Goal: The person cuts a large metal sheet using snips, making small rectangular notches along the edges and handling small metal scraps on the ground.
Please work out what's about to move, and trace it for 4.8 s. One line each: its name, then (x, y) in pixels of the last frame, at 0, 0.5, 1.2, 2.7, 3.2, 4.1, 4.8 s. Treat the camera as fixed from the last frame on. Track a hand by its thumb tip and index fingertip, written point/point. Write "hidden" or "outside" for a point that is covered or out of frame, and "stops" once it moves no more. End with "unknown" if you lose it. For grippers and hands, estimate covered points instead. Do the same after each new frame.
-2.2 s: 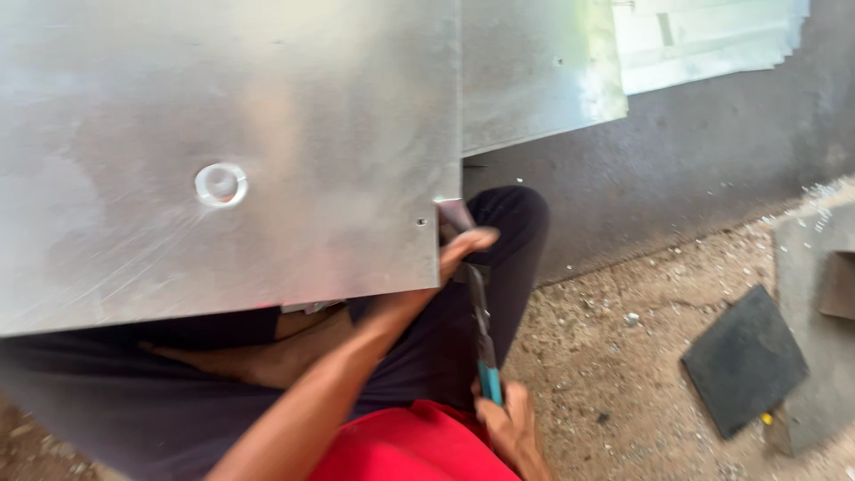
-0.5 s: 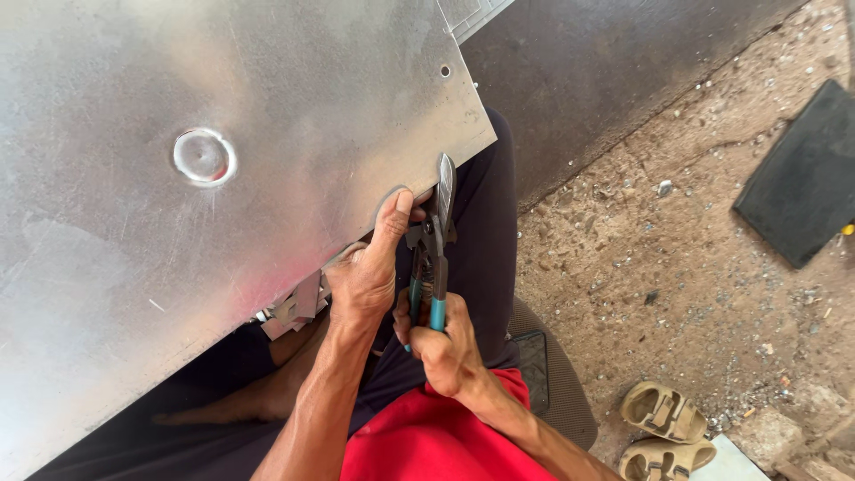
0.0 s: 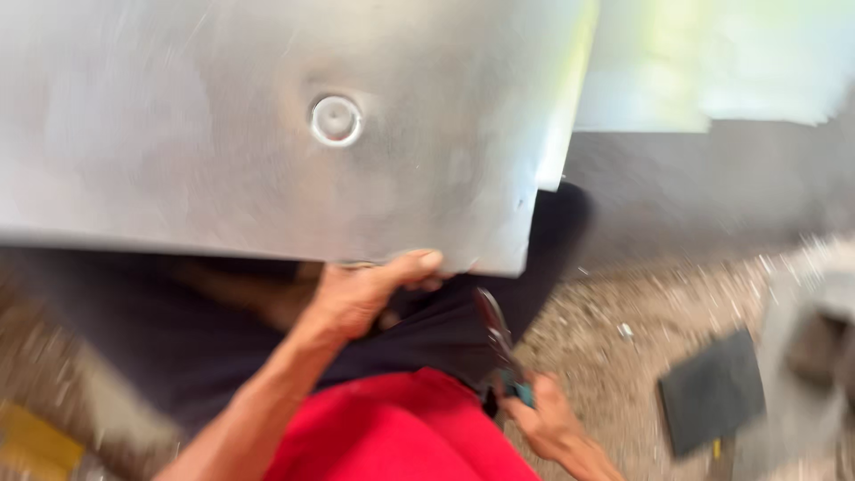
large metal sheet: (287, 131) (232, 183) (204, 189) (324, 151) (303, 128) (352, 146) (345, 136)
teal-handled snips: (505, 354) (391, 331) (341, 335) (452, 303) (454, 319) (490, 269) (454, 243)
left hand: (427, 253)/(428, 255) (271, 337)/(254, 296) (243, 355)/(227, 288) (443, 236)/(446, 228) (89, 187)/(105, 189) (390, 214)/(398, 210) (457, 188)/(456, 187)
right hand: (509, 400)/(509, 380) (440, 388)/(402, 343) (391, 387)/(368, 366) (436, 375)/(423, 352) (451, 387)/(442, 386) (523, 314)/(517, 316) (413, 305)/(407, 291)

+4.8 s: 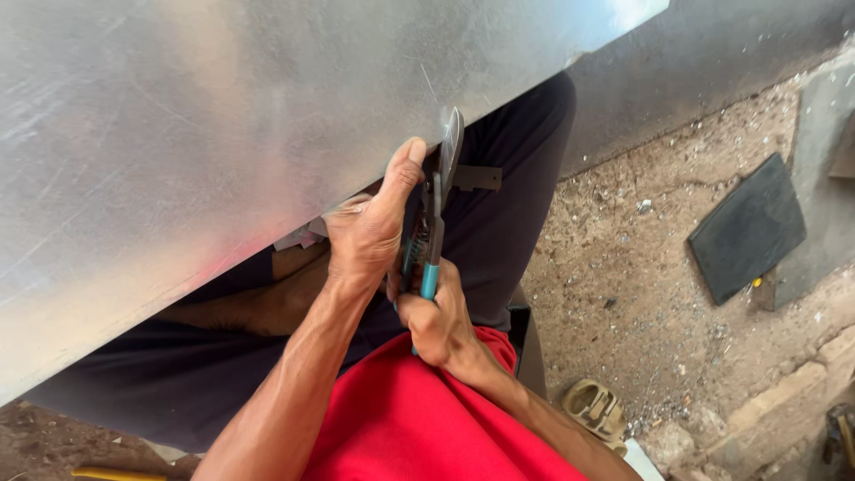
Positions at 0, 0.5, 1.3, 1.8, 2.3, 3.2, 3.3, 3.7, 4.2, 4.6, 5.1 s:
large metal sheet: (254, 134) (185, 140) (114, 143) outside outside (3, 307) outside outside outside outside (6, 294)
teal-handled snips: (434, 214) (499, 268) (483, 248) (345, 312) (309, 275) (332, 250) (371, 221) (483, 312) (475, 339) stops
small dark notched metal template: (477, 178) (477, 178) (477, 178) (477, 178) hidden hidden hidden hidden hidden hidden (369, 165)
left hand: (417, 154)/(416, 150) (438, 162)/(438, 144) outside (129, 368)/(155, 334) (104, 368)/(132, 340) (268, 226)/(269, 214) (243, 225)/(256, 212) (253, 206)/(255, 189) (424, 426)/(379, 372) (169, 386)/(135, 370) outside
right hand: (409, 300)/(398, 284) (498, 326)/(490, 319) (477, 310)/(465, 302) (419, 363)/(381, 327) (377, 297)/(377, 287) (328, 328)/(334, 320) (420, 271)/(427, 251) (523, 341)/(529, 310) (439, 142)/(435, 123) (432, 144)/(423, 123) (370, 173)/(368, 160)

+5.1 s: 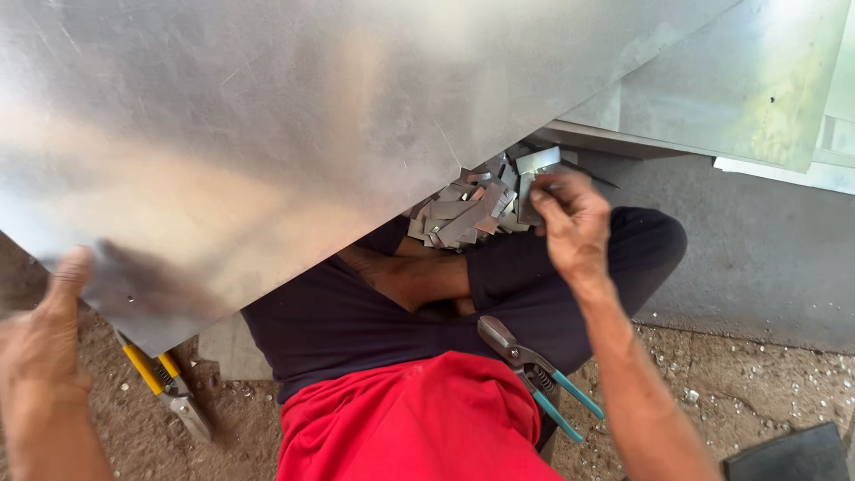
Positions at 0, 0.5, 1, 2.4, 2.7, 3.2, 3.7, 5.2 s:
large metal sheet: (267, 127) (263, 170) (332, 123) (415, 112) (402, 117) (389, 130) (502, 121) (509, 132)
teal-handled snips: (533, 370) (533, 370) (533, 370) (533, 370) (533, 370) (533, 370) (533, 370) (539, 403)
small dark notched metal template: (545, 184) (569, 198) (599, 215) hidden (614, 200) (596, 193) (606, 339) hidden
left hand: (86, 239)/(83, 242) (69, 366)/(77, 347) (304, 325)/(303, 308) (490, 262)/(483, 246) (479, 252)/(475, 251) (475, 266)/(474, 266) (593, 346)/(559, 344) (563, 251)/(560, 249)
right hand: (538, 192)/(536, 184) (472, 214)/(475, 234) (575, 234)/(591, 215) (535, 350)/(525, 343) (614, 201)/(619, 178) (599, 254)/(585, 236) (609, 345)/(616, 346) (558, 459)/(565, 438)

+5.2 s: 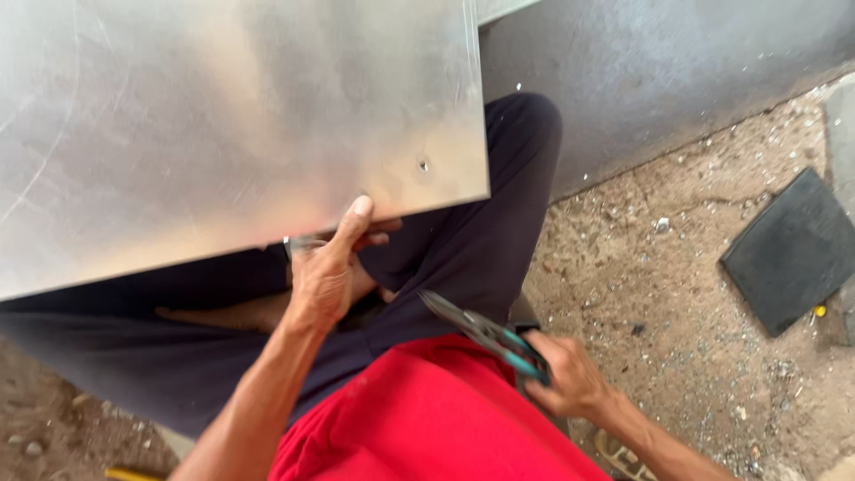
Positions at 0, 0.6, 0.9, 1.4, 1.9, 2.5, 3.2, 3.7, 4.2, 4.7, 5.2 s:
large metal sheet: (238, 127) (252, 134) (254, 139) (190, 169) (76, 205) (43, 224) (38, 231) (25, 227) outside (29, 205) outside
teal-handled snips: (488, 337) (440, 254) (439, 247) (436, 279) (351, 298) (309, 300) (290, 309) (271, 308) (285, 293) (460, 289) (416, 250)
left hand: (364, 204)/(375, 201) (391, 183)/(399, 180) (389, 187)/(399, 186) (348, 196)/(355, 195) (156, 353)/(167, 339) (138, 367)/(165, 358) (126, 373)/(173, 380) (132, 374)/(180, 371) (140, 372)/(182, 376) (139, 359)/(130, 352) (114, 336)/(163, 326)
right hand: (527, 376)/(525, 353) (445, 334)/(418, 292) (439, 324)/(421, 303) (427, 360)/(411, 347) (407, 351)/(374, 323) (364, 355)/(327, 307) (346, 354)/(341, 335) (323, 356)/(327, 341) (334, 325)/(334, 322) (491, 330)/(496, 323) (452, 290)/(447, 295)

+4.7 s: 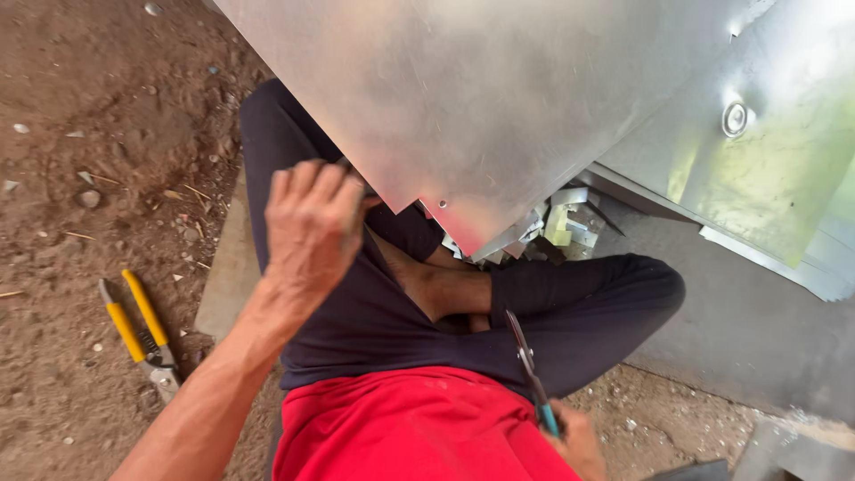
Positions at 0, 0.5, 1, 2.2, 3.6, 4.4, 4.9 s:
large metal sheet: (468, 96) (487, 98) (397, 66) (571, 148) (513, 142) (452, 122) (459, 130)
teal-handled snips: (530, 371) (557, 326) (453, 247) (586, 355) (559, 340) (551, 303) (551, 281)
left hand: (389, 234)/(385, 223) (486, 236)/(491, 251) (314, 242)/(322, 218) (626, 271)/(618, 267) (542, 280)/(540, 267) (440, 253)/(384, 239) (459, 264)/(447, 243)
right hand: (537, 423)/(541, 421) (558, 375)/(549, 375) (510, 306)/(464, 278) (569, 412)/(544, 356) (565, 388)/(565, 380) (543, 372)/(536, 360) (570, 348)/(551, 322)

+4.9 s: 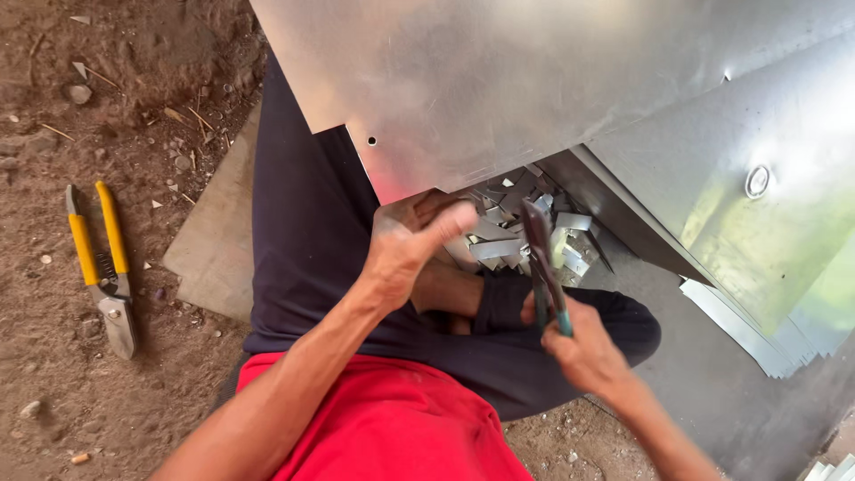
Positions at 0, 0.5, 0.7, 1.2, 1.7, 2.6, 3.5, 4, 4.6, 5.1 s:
large metal sheet: (501, 77) (494, 88) (490, 86) (472, 91) (479, 86) (462, 93) (461, 86) (479, 60) (470, 9) outside
teal-handled snips: (545, 271) (558, 227) (561, 223) (502, 236) (543, 235) (477, 241) (446, 235) (517, 366) (520, 357) (520, 357)
small dark notched metal template: hidden hidden hidden hidden hidden hidden hidden hidden (539, 252) (571, 322)
left hand: (469, 218)/(459, 195) (467, 185)/(476, 173) (465, 179)/(477, 172) (475, 178)/(474, 169) (447, 175)/(454, 165) (448, 175)/(452, 174) (399, 178)/(400, 171) (497, 193)/(504, 171) (503, 180)/(513, 142) (517, 143)/(498, 133)
right hand: (550, 341)/(535, 313) (595, 295)/(560, 267) (600, 282)/(600, 278) (477, 323)/(464, 288) (574, 303)/(546, 270) (462, 330)/(447, 295) (463, 308)/(446, 285) (528, 421)/(532, 419) (535, 259)/(547, 247) (579, 322)/(584, 304)

